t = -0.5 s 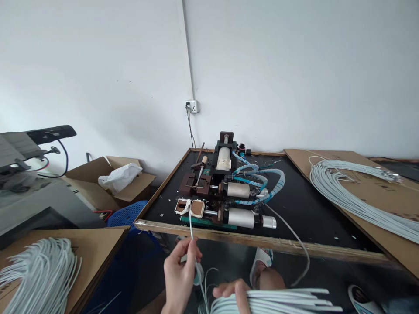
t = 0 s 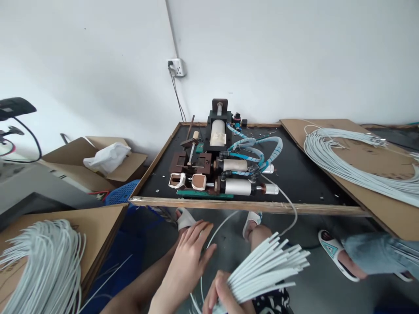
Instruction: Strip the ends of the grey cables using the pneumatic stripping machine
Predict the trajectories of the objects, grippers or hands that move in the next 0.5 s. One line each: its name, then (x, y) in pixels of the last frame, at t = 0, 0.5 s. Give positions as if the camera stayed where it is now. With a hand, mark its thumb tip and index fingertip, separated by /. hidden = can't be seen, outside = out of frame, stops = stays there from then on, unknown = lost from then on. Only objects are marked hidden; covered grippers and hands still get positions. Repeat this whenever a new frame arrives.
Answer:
left hand: (211, 244)/(216, 227) (223, 259)/(225, 277)

